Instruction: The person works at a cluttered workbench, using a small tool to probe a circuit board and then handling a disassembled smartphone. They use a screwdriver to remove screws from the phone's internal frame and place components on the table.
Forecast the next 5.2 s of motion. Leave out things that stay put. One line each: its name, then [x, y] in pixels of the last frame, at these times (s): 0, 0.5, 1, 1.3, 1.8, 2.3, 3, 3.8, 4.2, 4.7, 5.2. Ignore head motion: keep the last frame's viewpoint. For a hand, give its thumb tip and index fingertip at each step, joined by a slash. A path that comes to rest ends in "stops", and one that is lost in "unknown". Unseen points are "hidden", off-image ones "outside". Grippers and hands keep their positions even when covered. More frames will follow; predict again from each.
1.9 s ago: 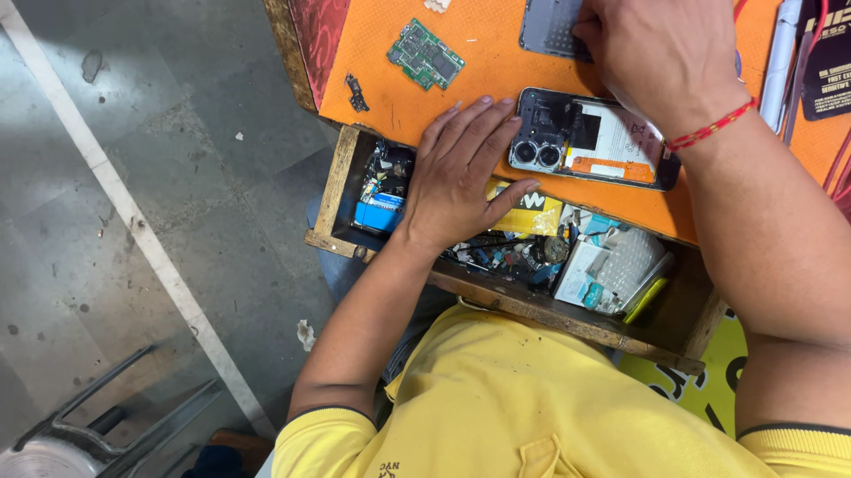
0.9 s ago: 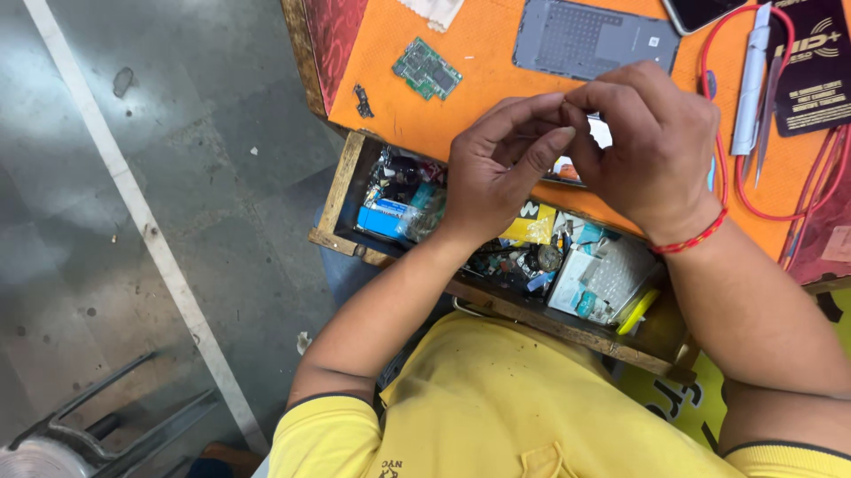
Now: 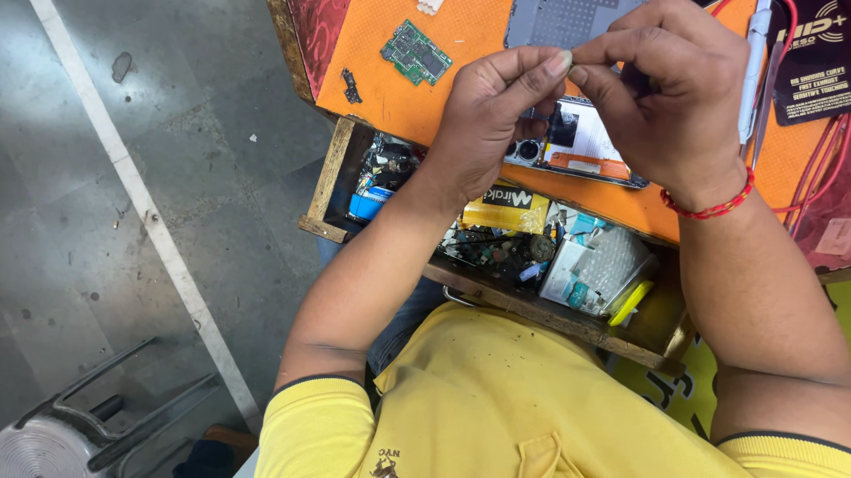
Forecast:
black and yellow screwdriver: hidden hidden hidden hidden hidden [631, 152] [611, 105] [591, 114] [568, 114] [555, 103] [551, 101]
left hand: [553, 67]/[568, 70] [499, 154]/[491, 126] [501, 168]/[494, 140] [503, 169]/[494, 144] [503, 166]/[496, 138] [526, 176]/[524, 146] [522, 168]/[516, 139] unknown
right hand: [583, 68]/[588, 60] [538, 135]/[538, 123] [534, 132]/[529, 124] [540, 134]/[528, 127] [572, 107]/[564, 91] [645, 143]/[705, 147] [575, 113]/[651, 93] [561, 122]/[624, 110] [559, 120]/[612, 102] [545, 120]/[546, 87] [541, 128]/[549, 103]

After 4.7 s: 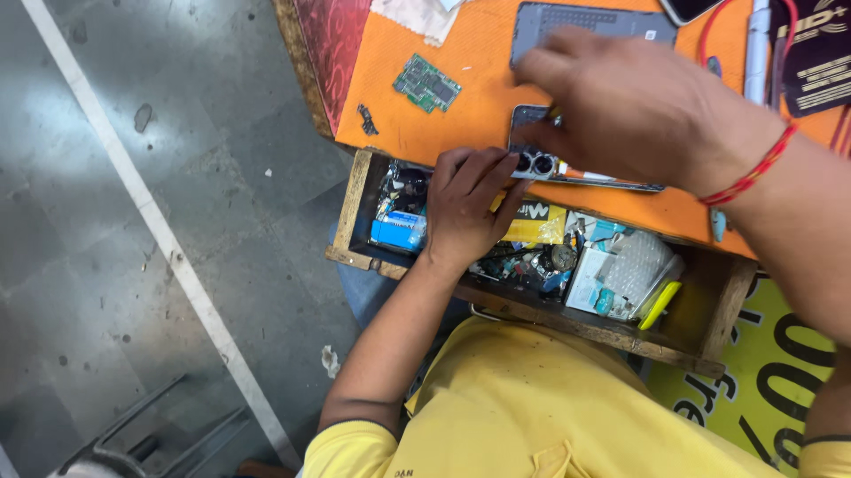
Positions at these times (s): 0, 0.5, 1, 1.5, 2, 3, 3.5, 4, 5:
black and yellow screwdriver: [555, 117] [551, 115] [572, 113] [589, 80] [605, 51] [738, 145] [709, 157] [720, 156] [722, 154]
left hand: [522, 183]/[515, 158] [519, 182]/[511, 156] [518, 177]/[507, 163] [522, 179]/[507, 163] [522, 180]/[506, 162] [558, 190]/[549, 160] [624, 220]/[632, 182] stops
right hand: [547, 134]/[545, 103] [543, 142]/[550, 117] [563, 127]/[575, 94] [621, 9]/outside [614, 70]/[602, 43] [710, 155]/[715, 143] [680, 158]/[689, 149] [692, 154]/[694, 141] [689, 154]/[693, 146]

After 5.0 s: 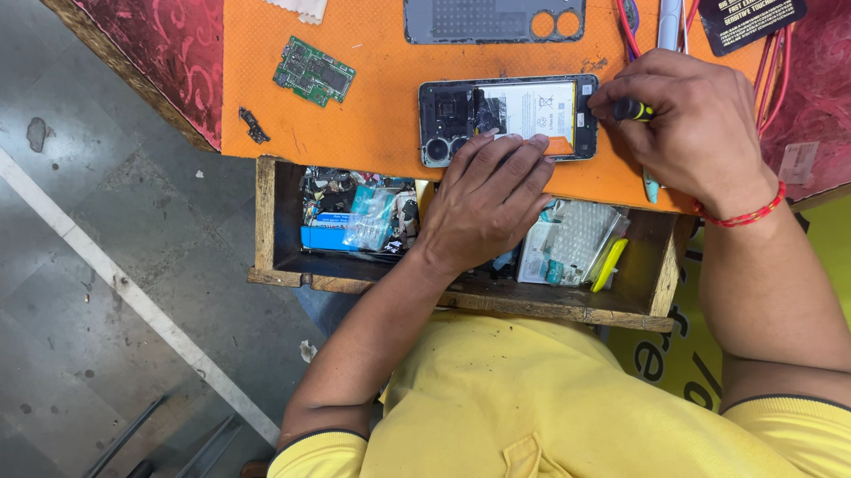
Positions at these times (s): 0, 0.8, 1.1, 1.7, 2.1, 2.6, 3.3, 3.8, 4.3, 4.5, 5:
black and yellow screwdriver: [634, 110] [781, 103] [715, 58] [694, 75] [669, 78] [646, 77] [670, 70] [672, 72] [520, 10] hidden hidden
left hand: [548, 201]/[547, 160] [568, 197]/[567, 145] [581, 203]/[584, 135] [579, 202]/[583, 135] [578, 201]/[580, 136] [576, 206]/[579, 174] [571, 204]/[582, 176] [562, 207]/[576, 180] [456, 182]/[421, 146] [460, 189]/[424, 150] [464, 190]/[429, 148]
right hand: [603, 115]/[604, 106] [721, 72]/[733, 68] [681, 76]/[750, 42] [643, 88]/[759, 59] [629, 95]/[721, 60] [626, 91]/[618, 43] [657, 55]/[682, 30] [649, 64]/[675, 22] outside outside [447, 45]/[431, 34]

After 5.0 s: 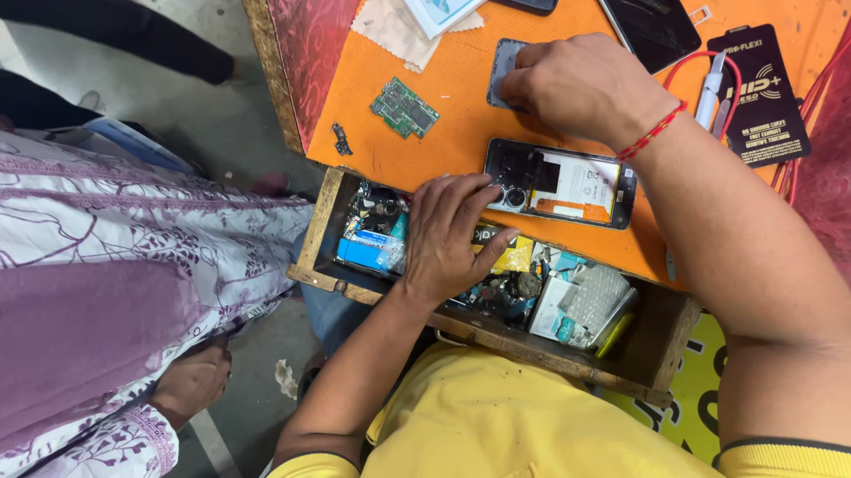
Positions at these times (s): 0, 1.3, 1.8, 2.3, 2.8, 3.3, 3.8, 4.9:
black and yellow screwdriver: hidden hidden hidden [755, 234] [725, 215] [742, 180] [734, 175] [679, 154]
left hand: [513, 232]/[492, 189] [515, 231]/[494, 192] [516, 231]/[495, 195] [550, 240]/[535, 212] [627, 240]/[630, 189] [633, 238]/[633, 186] [633, 236]/[632, 184] [417, 204]/[371, 156]
right hand: [522, 108]/[510, 96] [647, 172]/[648, 172] [642, 181]/[639, 176] [770, 216]/[826, 211] [713, 210]/[792, 199] [713, 171]/[801, 181] [704, 170]/[787, 178] [687, 135]/[676, 147]

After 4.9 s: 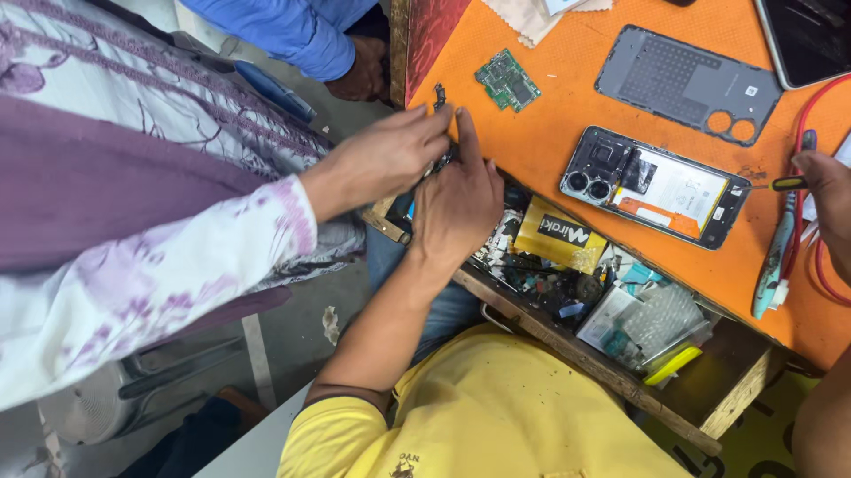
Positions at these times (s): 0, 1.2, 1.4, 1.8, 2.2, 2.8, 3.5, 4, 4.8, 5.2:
black and yellow screwdriver: [790, 183] [804, 152] [813, 147] [814, 145] [785, 163] [799, 149] [805, 149] [687, 41] outside [814, 147]
left hand: [500, 171]/[467, 114] [711, 252]/[732, 203] [708, 253]/[726, 209] [700, 249]/[715, 229] [694, 252]/[713, 229] [692, 252]/[711, 227] [694, 255]/[710, 232] [620, 338]/[641, 309] [624, 330]/[628, 292] [614, 326]/[623, 292]
right hand: [806, 163]/[788, 176] [822, 172]/[821, 155] [815, 159]/[834, 149] [804, 165]/[814, 138] [815, 170]/[823, 151] [794, 159]/[824, 138] [802, 150]/[842, 124] [672, 47]/[682, 43] outside [785, 166]/[802, 161]

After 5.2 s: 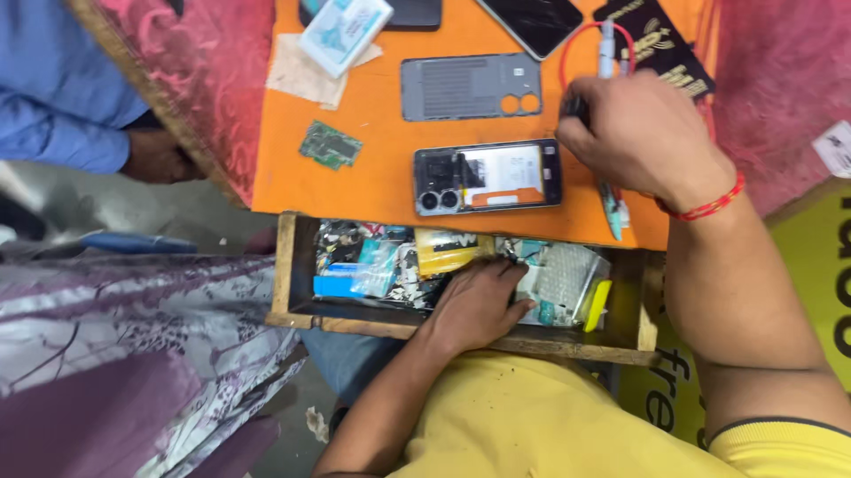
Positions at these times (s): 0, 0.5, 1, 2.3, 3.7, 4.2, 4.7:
black and yellow screwdriver: [574, 106] hidden hidden [633, 184] [623, 205] [580, 184] [555, 200]
left hand: [531, 306]/[524, 272] [532, 305]/[524, 272] [532, 305]/[524, 271] [532, 250]/[530, 204] stops
right hand: [564, 129]/[573, 120] [565, 208]/[566, 197] [569, 215]/[567, 201] [615, 197]/[681, 169] [591, 206]/[666, 200] [575, 200]/[616, 172] [576, 210]/[562, 184]

